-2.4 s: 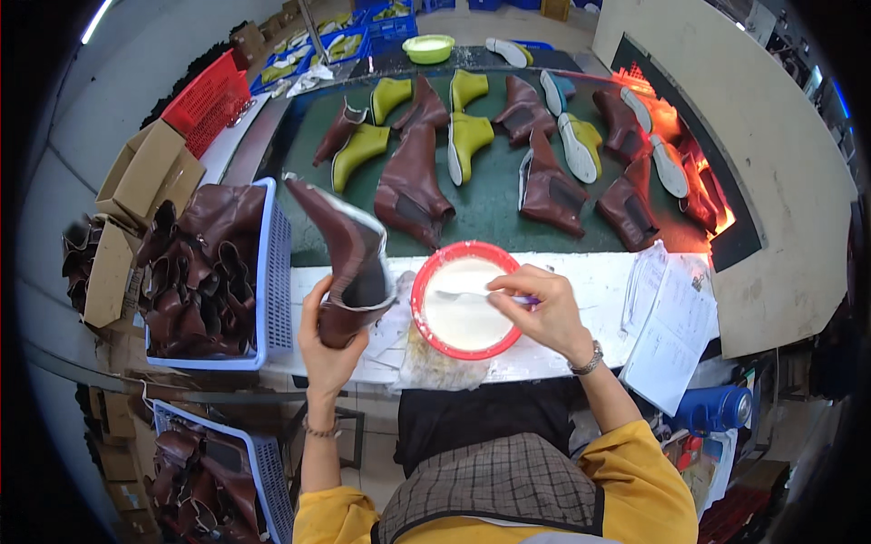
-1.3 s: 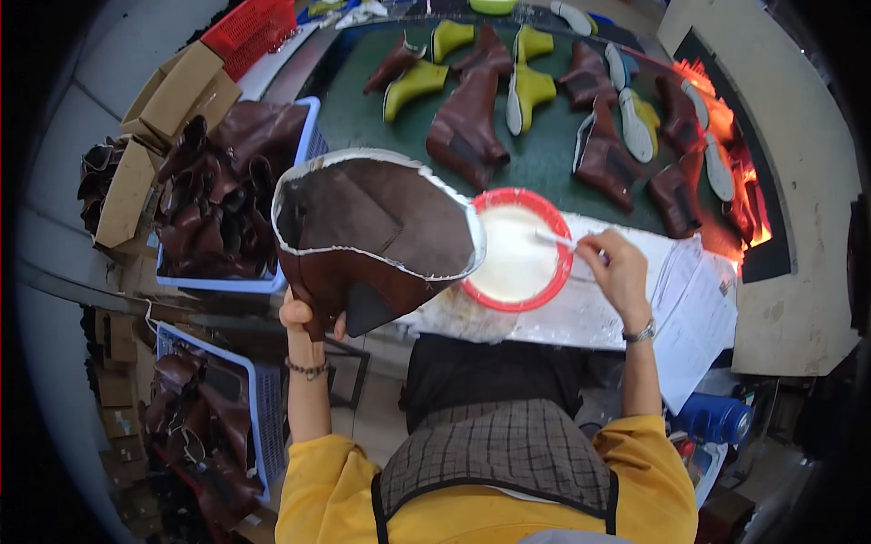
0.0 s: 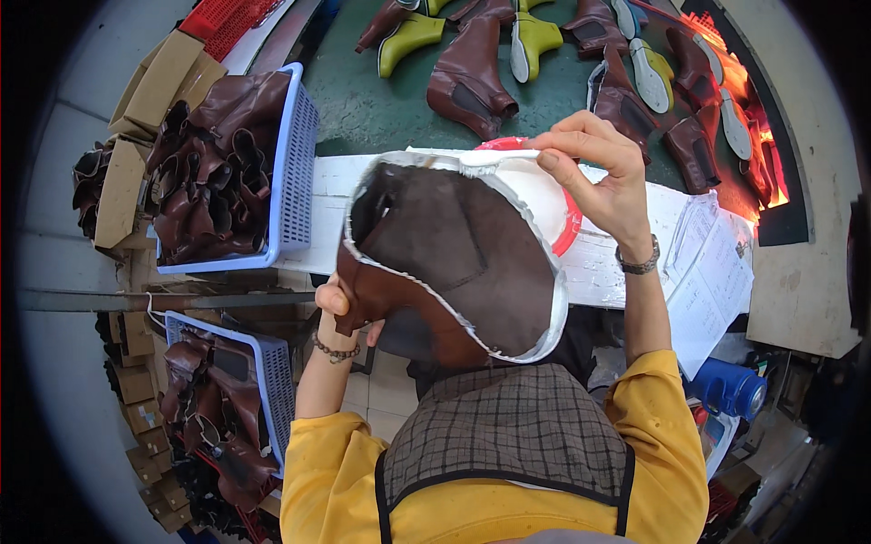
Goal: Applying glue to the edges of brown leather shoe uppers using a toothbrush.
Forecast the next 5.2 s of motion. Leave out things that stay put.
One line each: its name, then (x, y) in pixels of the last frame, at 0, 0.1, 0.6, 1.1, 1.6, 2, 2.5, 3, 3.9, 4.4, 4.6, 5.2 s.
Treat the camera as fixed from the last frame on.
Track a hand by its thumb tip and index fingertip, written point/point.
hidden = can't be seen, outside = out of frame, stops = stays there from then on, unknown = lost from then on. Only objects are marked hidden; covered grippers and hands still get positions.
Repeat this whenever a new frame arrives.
white and purple toothbrush: (514, 155) (509, 157) (474, 165) (528, 191) (588, 194) (589, 200) (588, 195) (593, 199) stops
brown leather shoe upper: (446, 261) (455, 270) (483, 299) (413, 259) (152, 152) (316, 22) (337, 63) (367, 78) (362, 65) stops
left hand: (334, 302)/(380, 225) (341, 305)/(389, 225) (365, 298)/(420, 238) (304, 285)/(322, 236) (304, 217)/(333, 172) (341, 86)/(337, 73) (357, 93)/(350, 85) (347, 116)/(314, 124) (336, 155)/(338, 145) stops
right hand: (538, 158)/(535, 145) (541, 158)/(537, 145) (509, 159)/(502, 142) (540, 195)/(540, 181) (602, 187)/(602, 199) (597, 191)/(600, 208) (599, 187)/(598, 200) (599, 187)/(591, 192) (608, 187)/(603, 199) (616, 184)/(618, 187) (612, 186)/(614, 188) (613, 185)/(609, 183)

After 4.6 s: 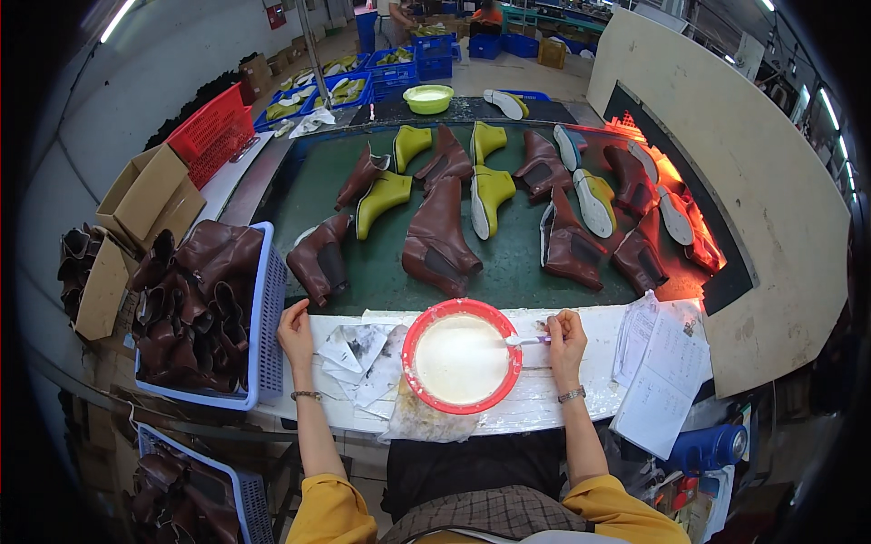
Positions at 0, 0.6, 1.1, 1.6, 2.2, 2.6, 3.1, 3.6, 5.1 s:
brown leather shoe upper: (320, 258) (320, 258) (320, 258) (320, 258) (320, 258) (320, 258) (320, 258) (320, 258) (340, 250)
left hand: (303, 312)/(306, 302) (303, 312)/(306, 302) (303, 312)/(306, 302) (304, 312)/(306, 302) (304, 312)/(306, 303) (304, 312)/(306, 302) (303, 312)/(306, 302) (305, 313)/(306, 303) (387, 259)/(376, 234)

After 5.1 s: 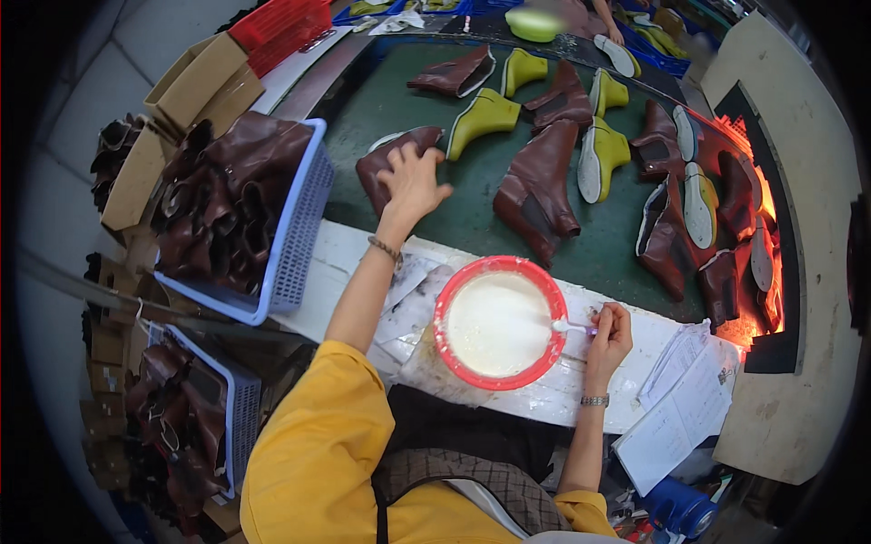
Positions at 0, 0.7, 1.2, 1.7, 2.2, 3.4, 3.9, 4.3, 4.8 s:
white and purple toothbrush: (578, 328) (581, 315) (567, 316) (568, 317) (568, 313) (498, 345) (476, 325) (544, 332) (550, 323)
brown leather shoe upper: (392, 166) (390, 184) stops
brown leather shoe upper: (269, 143) (285, 139) (272, 119) (326, 272) (363, 269) (395, 318) (401, 375) (377, 287) (378, 275)
left hand: (444, 184)/(439, 154) (264, 149)/(270, 121) (231, 117)/(248, 94) (279, 276)/(296, 228) (365, 251)/(330, 209) (379, 334)/(377, 296) (393, 377)/(408, 340) (383, 326)/(349, 246) (371, 356)/(354, 290)
right hand: (606, 310)/(603, 305) (606, 299)/(601, 296) (599, 304)/(597, 300) (599, 303)/(595, 301) (580, 328)/(587, 318) (516, 349)/(519, 340) (507, 322)/(505, 314) (558, 341)/(563, 334) (562, 339)/(565, 327)

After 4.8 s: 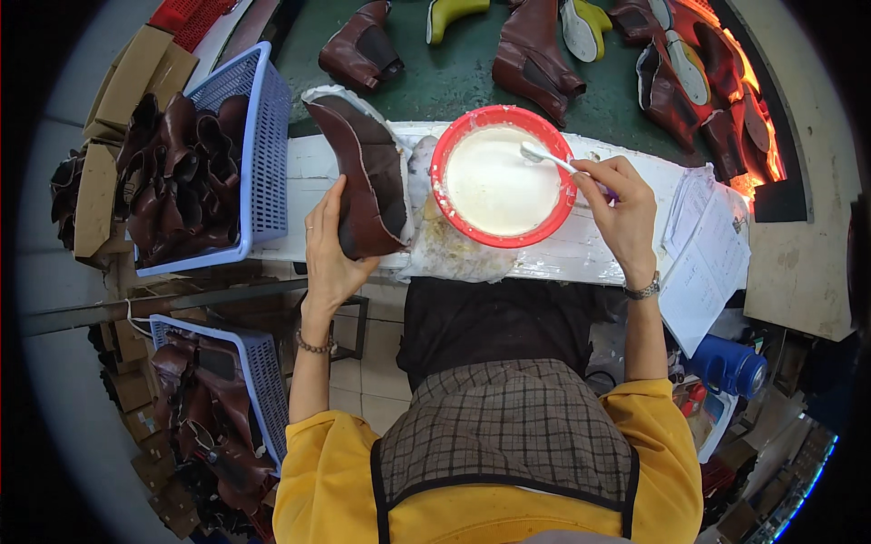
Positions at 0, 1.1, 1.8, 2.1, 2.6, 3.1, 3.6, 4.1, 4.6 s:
white and purple toothbrush: (561, 165) (561, 147) (547, 190) (551, 165) (516, 221) (560, 154) (551, 178) (511, 160) (597, 83)
brown leather shoe upper: (365, 174) (449, 147) (430, 138) (435, 137) (411, 105) (381, 203) (402, 233) (469, 259) (379, 182)
left hand: (378, 251)/(343, 178) (439, 243)/(414, 161) (436, 204)/(369, 120) (439, 164)/(389, 112) (420, 149)/(372, 97) (300, 298)/(318, 233) (313, 310)/(344, 240) (364, 298)/(413, 258) (313, 240)/(361, 196)
right hand: (578, 179)/(577, 167) (572, 169)/(575, 154) (562, 198)/(569, 174) (569, 185)/(580, 160) (541, 230)/(542, 208) (573, 167)/(574, 157) (564, 180)/(562, 164) (537, 160)/(536, 141) (602, 107)/(592, 99)

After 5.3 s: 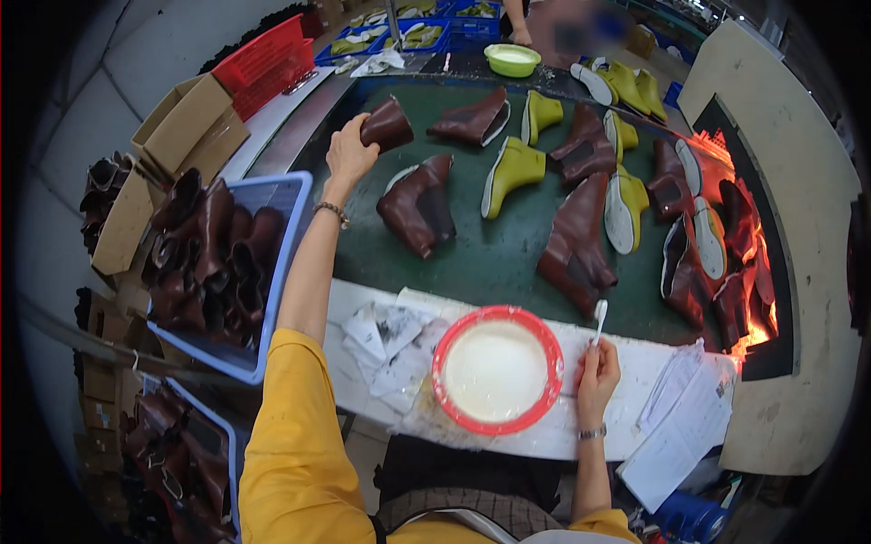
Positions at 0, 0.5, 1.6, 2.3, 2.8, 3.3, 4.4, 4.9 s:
white and purple toothbrush: (597, 330) (602, 328) (599, 319) (601, 325) (549, 370) (555, 363) (541, 368) (547, 379)
brown leather shoe upper: hidden hidden (110, 424) (360, 336) (363, 331) (396, 417) (386, 390) (378, 340)
left hand: (372, 146)/(368, 115) (407, 166)/(363, 157) (119, 448)/(102, 454) (357, 328)/(339, 287) (353, 309)/(339, 275) (409, 405)/(418, 376) (388, 377)/(391, 352) (368, 409)/(347, 335)
right hand: (593, 348)/(590, 344) (598, 344)/(595, 340) (598, 335)/(593, 331) (598, 341)/(597, 333) (562, 376)/(565, 370) (564, 378)/(567, 367) (556, 372)/(554, 364) (559, 390)/(563, 381)

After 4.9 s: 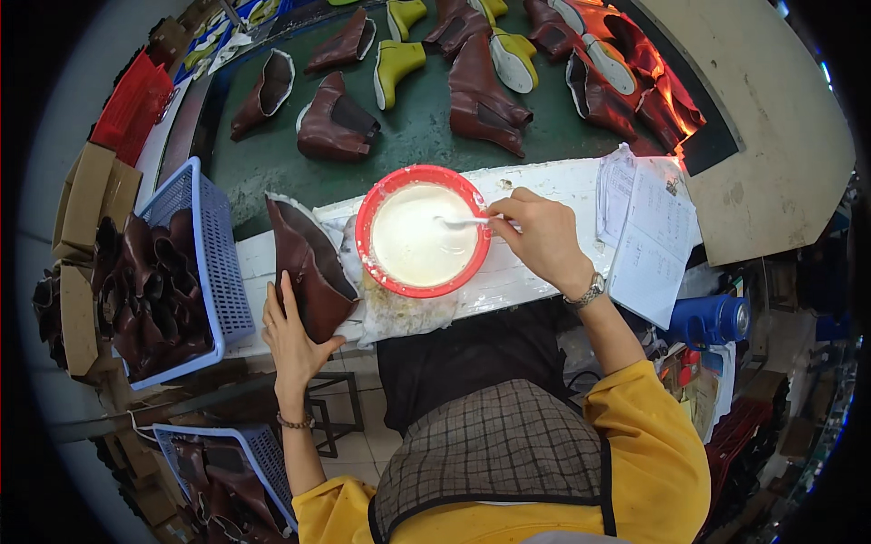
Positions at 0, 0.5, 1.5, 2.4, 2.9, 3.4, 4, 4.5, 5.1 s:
white and purple toothbrush: (476, 220) (459, 219) (438, 246) (413, 290) (446, 206) (431, 210) (382, 221) (441, 205) (502, 195)
brown leather shoe upper: (312, 267) (314, 252) (337, 243) (329, 225) (313, 286) (347, 293) (407, 311) (345, 291) (263, 189)
left hand: (337, 340)/(281, 273) (298, 312)/(279, 277) (324, 286)/(290, 265) (316, 266)/(293, 242) (264, 332)/(255, 314) (284, 332)/(274, 323) (342, 344)/(347, 325) (298, 334)/(291, 308) (278, 243)/(269, 235)
right hand: (494, 226)/(494, 216) (476, 225)/(475, 212) (453, 251)/(448, 234) (437, 288)/(429, 274) (463, 209)/(458, 197) (447, 210)/(437, 197) (405, 212)/(400, 203) (453, 203)/(446, 191) (512, 183)/(515, 196)

